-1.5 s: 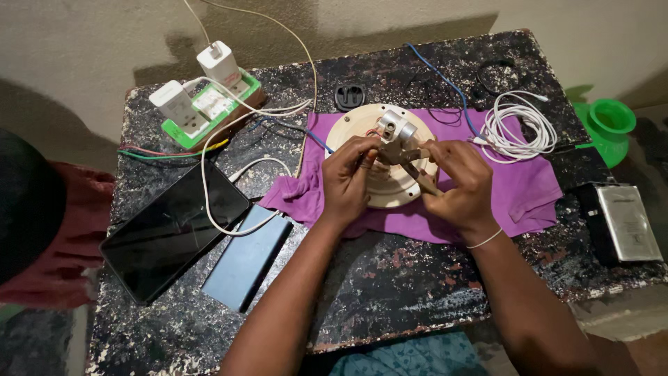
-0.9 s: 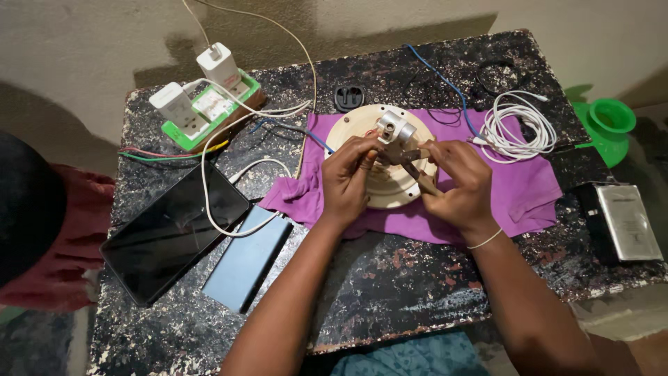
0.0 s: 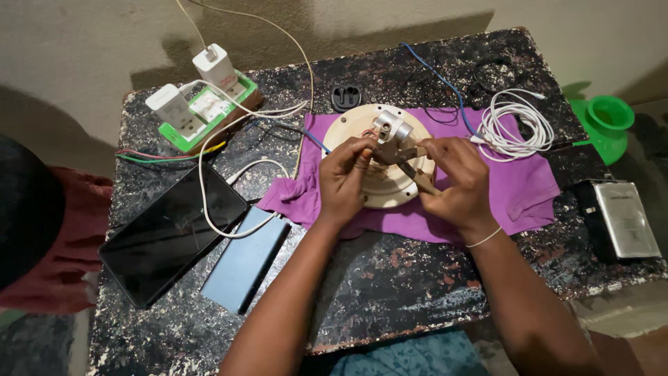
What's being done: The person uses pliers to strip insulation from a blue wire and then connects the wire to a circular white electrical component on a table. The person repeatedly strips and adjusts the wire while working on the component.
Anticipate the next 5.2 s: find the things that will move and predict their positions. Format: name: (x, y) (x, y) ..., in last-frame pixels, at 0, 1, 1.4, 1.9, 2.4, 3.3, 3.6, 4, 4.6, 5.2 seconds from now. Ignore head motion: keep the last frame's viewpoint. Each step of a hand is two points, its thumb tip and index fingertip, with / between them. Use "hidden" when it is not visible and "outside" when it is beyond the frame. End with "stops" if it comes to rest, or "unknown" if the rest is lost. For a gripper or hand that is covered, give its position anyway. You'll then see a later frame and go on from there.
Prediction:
metal cutting pliers: (406, 163) (406, 162) (407, 162) (416, 153) (413, 154) (425, 138) (408, 152) (413, 151) stops
blue wire: (310, 137) (310, 136) (311, 137) (310, 140) (278, 176) (280, 180) (282, 183) (279, 174) (281, 173) (231, 197)
left hand: (369, 151)/(377, 145) (369, 154)/(378, 144) (370, 153)/(379, 145) (367, 154)/(379, 144) (371, 150)/(370, 142) (373, 151)/(373, 144) (366, 148)/(372, 138) (364, 144)/(365, 137) (364, 146)/(374, 140) (352, 138)/(359, 131)
right hand: (421, 181)/(421, 137) (417, 173)/(419, 139) (422, 172)/(420, 143) (424, 169)/(432, 136) (425, 168)/(433, 133) (438, 161)/(444, 127) (416, 170)/(425, 137) (419, 167)/(429, 137) (428, 165)/(432, 133) (426, 165)/(434, 132)

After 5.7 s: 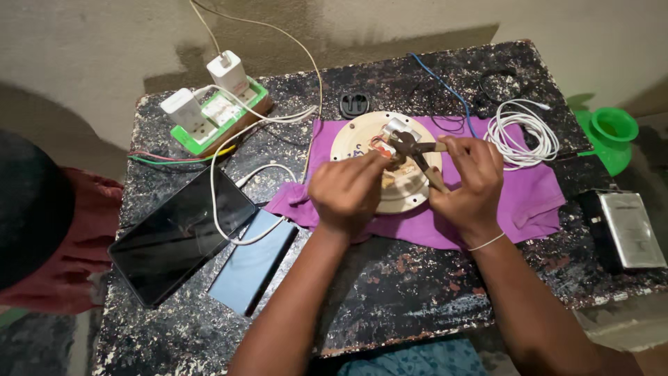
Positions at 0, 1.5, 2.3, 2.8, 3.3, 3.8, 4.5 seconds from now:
metal cutting pliers: (421, 155) (412, 156) (442, 138) (415, 157) (422, 151) (415, 160) (417, 159)
left hand: (375, 164)/(382, 160) (375, 152)/(373, 143) (395, 166)/(396, 161) (379, 158)/(379, 152) (376, 157)/(373, 153) (378, 158)/(376, 152) (380, 160)/(379, 154)
right hand: (433, 171)/(441, 138) (436, 165)/(437, 138) (452, 158)/(460, 129) (436, 171)/(435, 138) (444, 162)/(442, 136) (439, 171)/(433, 142) (435, 163)/(439, 143)

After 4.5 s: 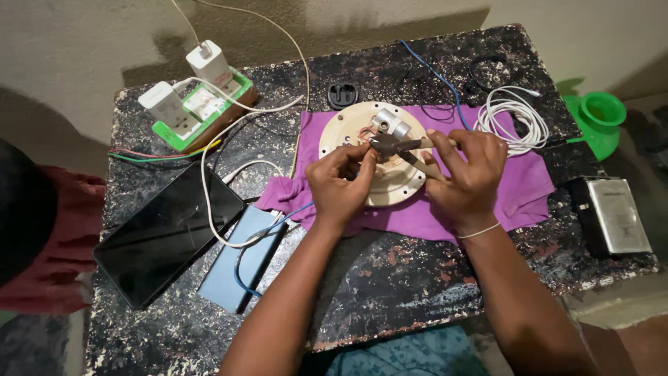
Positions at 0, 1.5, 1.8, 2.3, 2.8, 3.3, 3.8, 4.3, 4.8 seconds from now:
metal cutting pliers: (407, 151) (409, 148) (406, 153) (419, 145) (412, 148) (411, 151) (412, 151) (411, 154) (407, 156)
left hand: (370, 153)/(368, 147) (362, 150)/(361, 141) (362, 153)/(362, 143) (363, 153)/(361, 143) (367, 153)/(363, 143) (353, 148)/(368, 149) (359, 150)/(374, 144) (364, 150)/(372, 146) (356, 147)/(366, 144)
right hand: (426, 155)/(430, 135) (419, 161)/(433, 129) (417, 166)/(428, 134) (425, 156)/(438, 131) (418, 167)/(428, 133) (410, 170)/(428, 135) (414, 168)/(428, 134) stops

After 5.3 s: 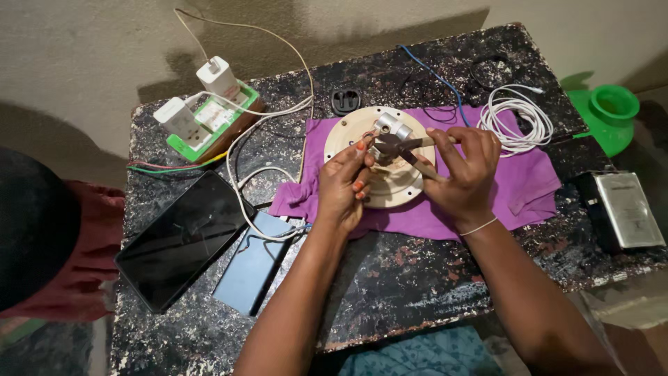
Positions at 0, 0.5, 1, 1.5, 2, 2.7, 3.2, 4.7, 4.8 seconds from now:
metal cutting pliers: (409, 150) (410, 151) (411, 151) (411, 150) (411, 150) (410, 149) (413, 145) (458, 151) (458, 151)
blue wire: (296, 231) (297, 233) (296, 235) (295, 233) (293, 234) (293, 234) (292, 235) (302, 255) (320, 247)
left hand: (360, 148)/(370, 145) (359, 147)/(372, 141) (360, 148)/(372, 139) (360, 145)/(373, 140) (359, 149)/(371, 139) (360, 148)/(371, 141) (363, 151)/(375, 144) (372, 131)/(374, 126) (367, 137)/(373, 130)
right hand: (420, 162)/(430, 130) (418, 161)/(430, 131) (422, 163)/(429, 133) (420, 160)/(429, 135) (429, 161)/(430, 138) (417, 161)/(430, 131) (424, 158)/(434, 130) (422, 164)/(426, 164) (405, 179)/(400, 161)

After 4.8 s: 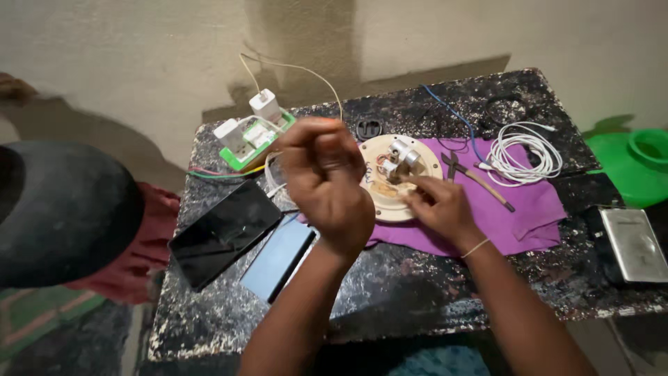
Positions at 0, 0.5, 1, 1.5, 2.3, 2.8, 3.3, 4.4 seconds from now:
blue wire: (294, 215) (404, 219) (375, 198) (371, 209) (369, 210) (366, 208) (371, 211) (346, 309)
left hand: (332, 140)/(339, 137) (280, 181)/(305, 166) (283, 159)/(298, 156) (298, 157)/(311, 165) (313, 155)/(325, 149) (314, 152)/(313, 142) (336, 155)/(341, 145) (381, 182)/(387, 178)
right hand: (406, 194)/(402, 178) (409, 197)/(398, 201) (434, 147)/(451, 120) (415, 157)/(416, 148) (401, 171)/(400, 162) (402, 175)/(404, 154) (398, 169)/(399, 156) (395, 175)/(388, 165)

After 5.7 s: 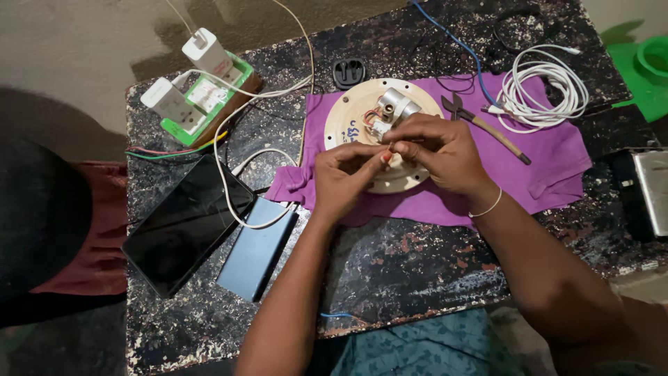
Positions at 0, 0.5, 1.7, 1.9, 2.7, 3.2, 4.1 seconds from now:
blue wire: (336, 314) (339, 315) (438, 156) (444, 155) (388, 153) (370, 157) (571, 19)
left hand: (383, 158)/(383, 150) (386, 159)/(386, 152) (343, 168)/(359, 173) (350, 179)/(364, 195) (317, 131)/(314, 110) (292, 128)/(302, 104) (317, 124)/(319, 114)
right hand: (398, 149)/(390, 138) (396, 146)/(392, 144) (540, 59)/(532, 60) (548, 57)/(542, 58) (494, 78)/(487, 73) (469, 115)/(463, 111) (583, 65)/(599, 59)

